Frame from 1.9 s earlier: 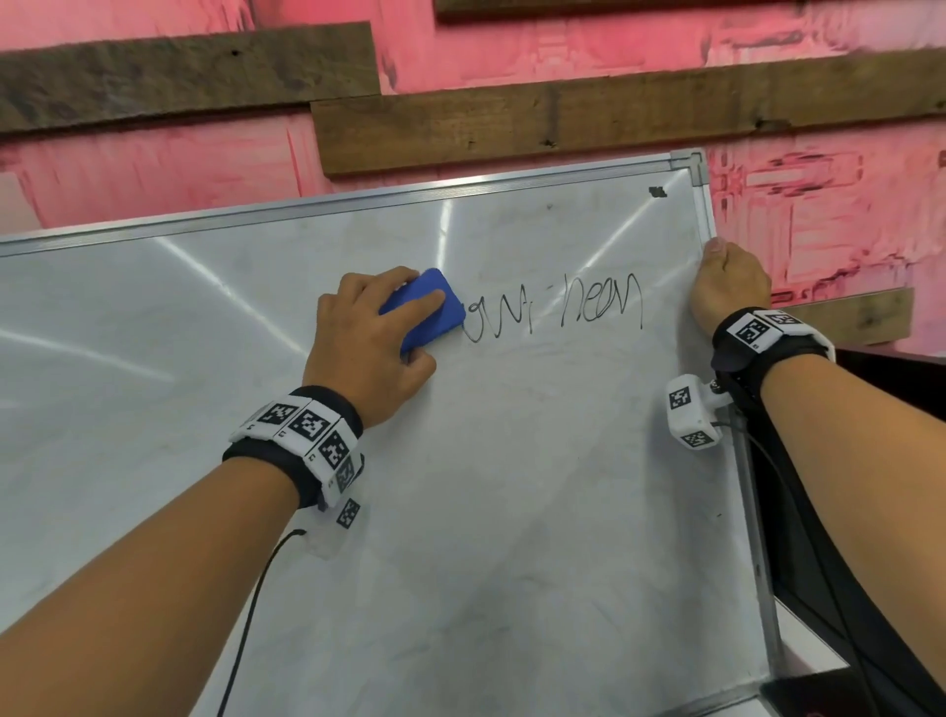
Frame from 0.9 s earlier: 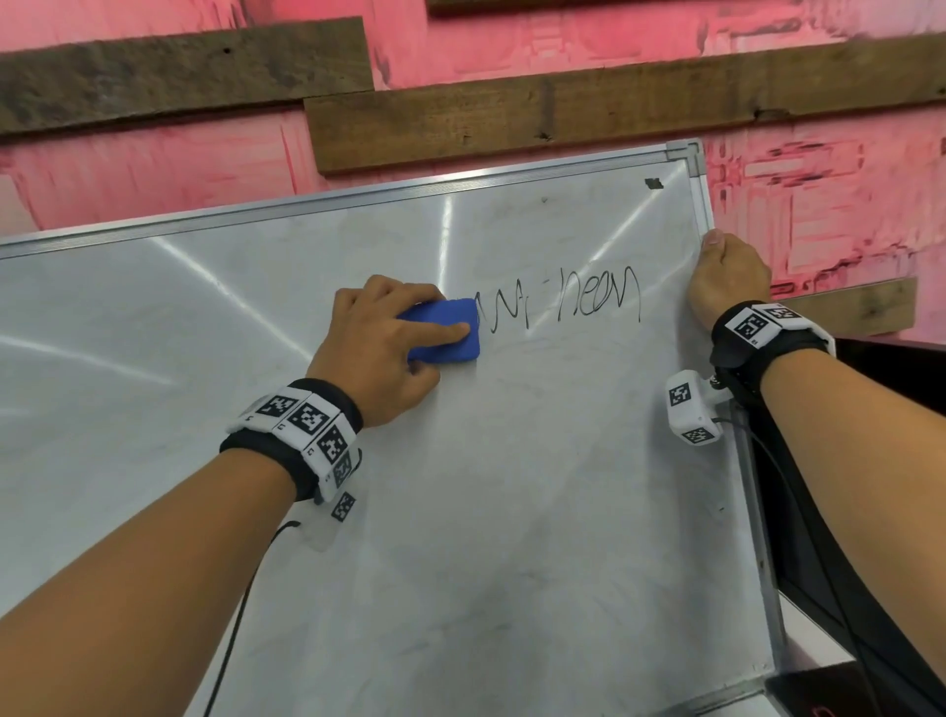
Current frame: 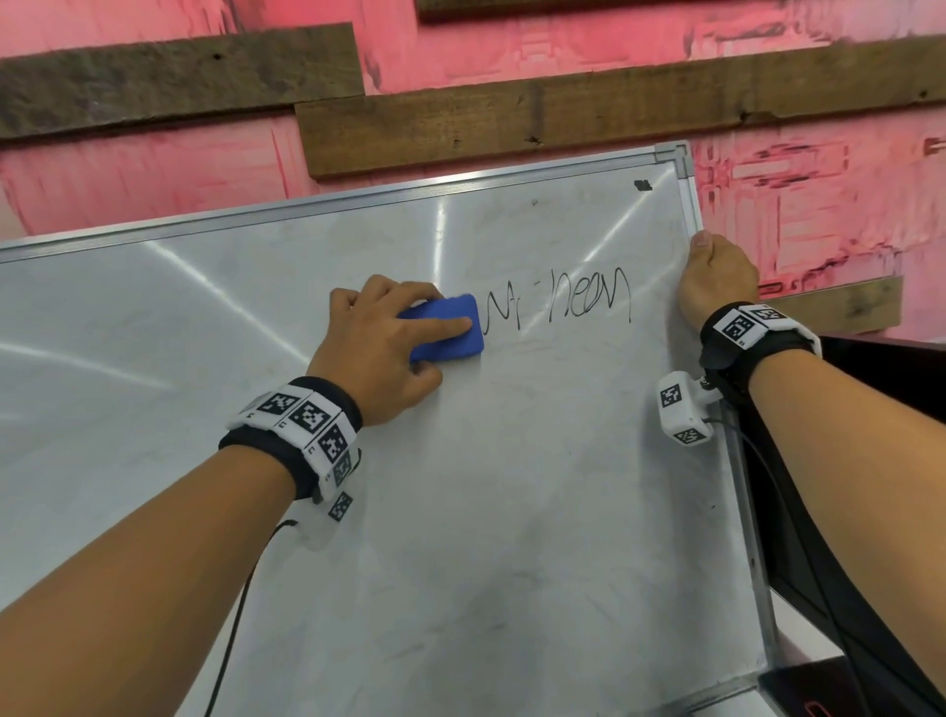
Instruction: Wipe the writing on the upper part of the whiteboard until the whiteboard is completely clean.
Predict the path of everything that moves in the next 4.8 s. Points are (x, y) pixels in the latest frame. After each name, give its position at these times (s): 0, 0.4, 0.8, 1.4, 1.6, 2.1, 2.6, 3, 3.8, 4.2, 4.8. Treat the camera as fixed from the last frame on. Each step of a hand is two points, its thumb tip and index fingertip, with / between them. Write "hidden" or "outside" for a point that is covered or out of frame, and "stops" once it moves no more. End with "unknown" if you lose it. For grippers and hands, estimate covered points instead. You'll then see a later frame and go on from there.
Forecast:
blue whiteboard eraser: (442, 330) (436, 328) (448, 323) (451, 313) (470, 331) (459, 295) (472, 288) (480, 286) (500, 323) (506, 303) (511, 275)
left hand: (429, 363)/(457, 323) (417, 356)/(452, 326) (430, 353)/(466, 320) (440, 350)/(465, 307) (452, 366)/(483, 326) (455, 336)/(471, 283) (468, 326)/(483, 272) (475, 327)/(494, 275) (482, 356)/(518, 312) (490, 335)/(521, 295) (500, 312)/(523, 261)

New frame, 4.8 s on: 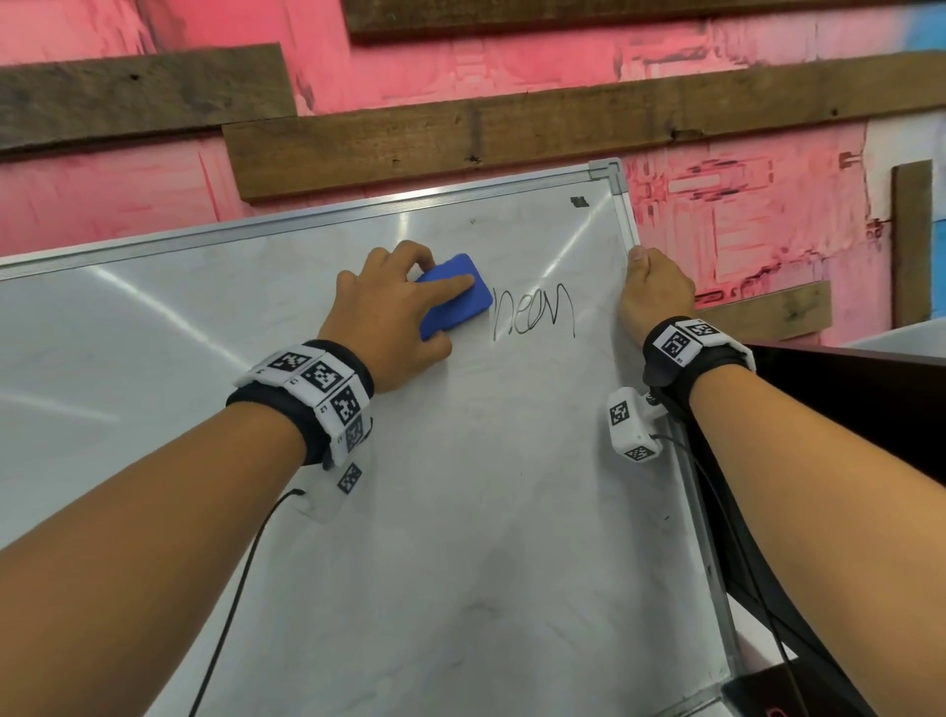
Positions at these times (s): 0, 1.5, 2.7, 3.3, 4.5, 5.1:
blue whiteboard eraser: (451, 296) (480, 319) (493, 305) (504, 315) (515, 312) (535, 298)
left hand: (442, 334)/(463, 281) (464, 345)/(498, 310) (480, 339)/(510, 289) (487, 339)/(524, 302) (505, 341)/(530, 300) (527, 333)/(550, 289)

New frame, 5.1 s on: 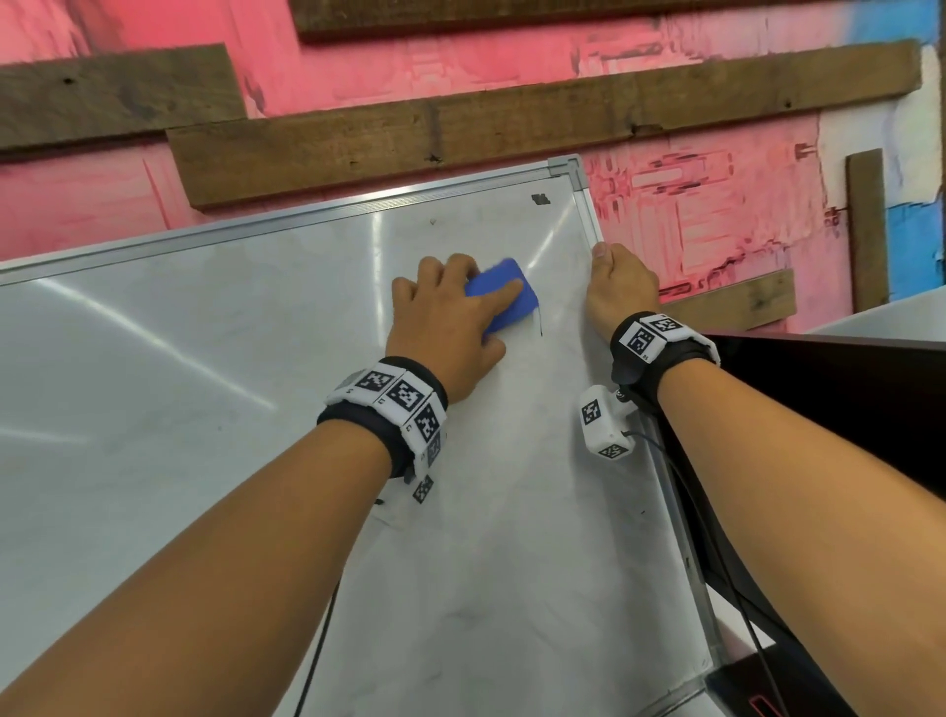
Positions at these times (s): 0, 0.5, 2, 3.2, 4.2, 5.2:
blue whiteboard eraser: (500, 297) (491, 276) (411, 348) (133, 466) outside outside
left hand: (493, 333)/(514, 288) (492, 321)/(500, 267) (396, 388)/(422, 332) (109, 517)/(86, 472) outside outside
right hand: (605, 246)/(600, 275) (605, 244)/(600, 275) (603, 250)/(595, 276) (196, 465)/(206, 395) outside outside

